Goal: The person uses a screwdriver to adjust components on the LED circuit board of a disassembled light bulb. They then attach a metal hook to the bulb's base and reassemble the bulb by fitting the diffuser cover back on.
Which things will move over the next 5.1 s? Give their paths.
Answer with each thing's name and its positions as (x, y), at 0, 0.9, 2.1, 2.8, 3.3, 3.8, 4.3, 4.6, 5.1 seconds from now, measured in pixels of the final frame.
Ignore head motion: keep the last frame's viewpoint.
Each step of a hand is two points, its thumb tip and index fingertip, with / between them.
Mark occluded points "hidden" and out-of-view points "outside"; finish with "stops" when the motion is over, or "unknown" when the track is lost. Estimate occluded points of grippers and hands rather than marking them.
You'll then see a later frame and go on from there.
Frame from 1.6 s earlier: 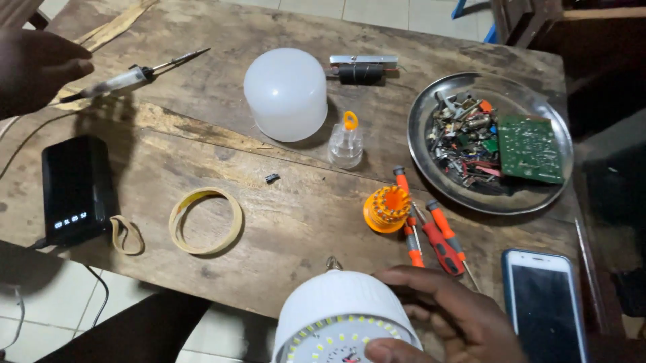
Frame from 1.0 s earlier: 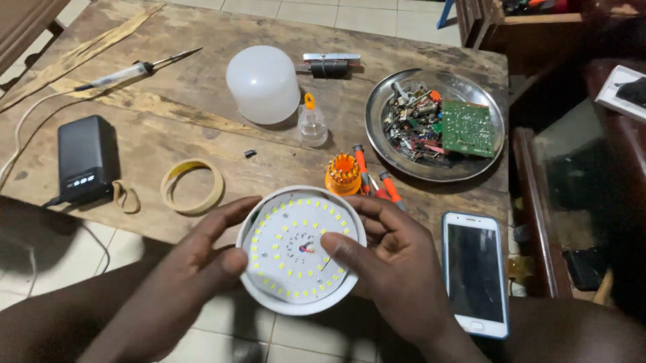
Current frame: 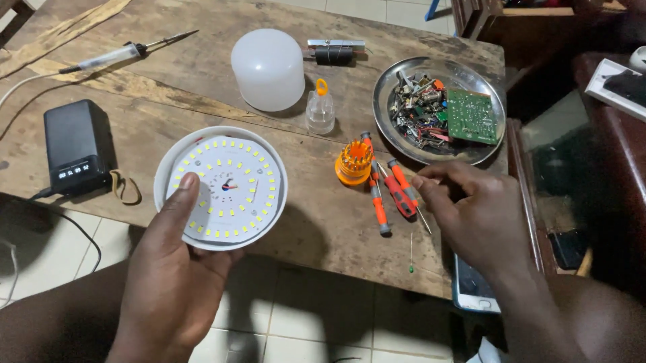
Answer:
white LED bulb body with circuit board: (221, 188) (271, 205) (286, 212) (297, 217) (298, 218) (298, 218) (299, 219) stops
red and black screwdriver: (399, 197) (400, 190) (405, 180) (384, 206) (378, 208) (377, 209) (373, 210) (374, 214) (359, 222)
left hand: (191, 183)/(211, 159) (248, 194)/(258, 171) (259, 199)/(268, 186) (280, 204)/(279, 193) (282, 207)/(279, 192) (284, 206)/(279, 192) (284, 207)/(280, 192) (292, 209)/(280, 190) (290, 208)/(284, 190)
right hand: (418, 180)/(418, 177) (396, 209)/(415, 207) (420, 194)/(423, 183) (388, 209)/(393, 193) (380, 212)/(384, 196) (379, 213)/(384, 196) (373, 216)/(379, 198) (366, 219)/(389, 201) (356, 233)/(361, 228)

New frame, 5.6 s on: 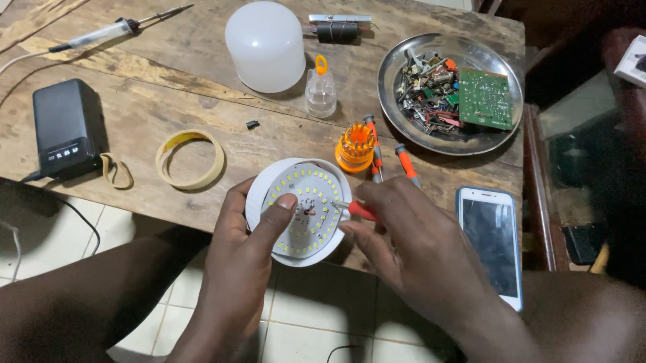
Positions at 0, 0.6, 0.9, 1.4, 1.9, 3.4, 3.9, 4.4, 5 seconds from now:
white LED bulb body with circuit board: (299, 212) (296, 210) (295, 208) (293, 205) (288, 200) (278, 192) (278, 193) (280, 190) (295, 207)
red and black screwdriver: (363, 212) (365, 209) (351, 203) (350, 199) (359, 205) hidden hidden (496, 282) (364, 203)
left hand: (288, 198)/(276, 177) (289, 201)/(272, 178) (289, 199)/(268, 177) (290, 198)/(266, 175) (287, 197)/(262, 174) (277, 185)/(260, 166) (275, 188)/(258, 163) (275, 189)/(258, 166) (295, 204)/(272, 175)
right hand: (346, 231)/(355, 200) (341, 226)/(358, 196) (359, 214)/(353, 211) (358, 211)/(353, 210) (345, 209)/(355, 208) (325, 28)/(320, 36) unknown

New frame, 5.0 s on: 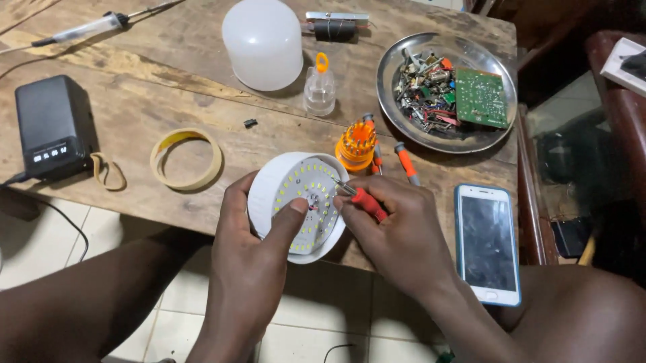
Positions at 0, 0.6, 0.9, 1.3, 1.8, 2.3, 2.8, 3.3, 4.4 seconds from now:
red and black screwdriver: (366, 203) (358, 209) (355, 207) (348, 213) (351, 214) (348, 217) (351, 212) (352, 211) (368, 185)
left hand: (299, 204)/(274, 175) (305, 209)/(273, 179) (304, 211)/(270, 179) (306, 210)/(271, 176) (308, 208)/(277, 176) (305, 206)/(276, 177) (303, 205)/(276, 176) (298, 203)/(270, 173) (286, 191)/(271, 170)
right hand: (337, 202)/(339, 196) (346, 211)/(343, 199) (341, 211)/(342, 203) (349, 218)/(335, 199) (347, 217)/(339, 199) (349, 218)/(338, 203) (347, 216)/(340, 203) (334, 217)/(343, 207) (358, 195)/(369, 169)

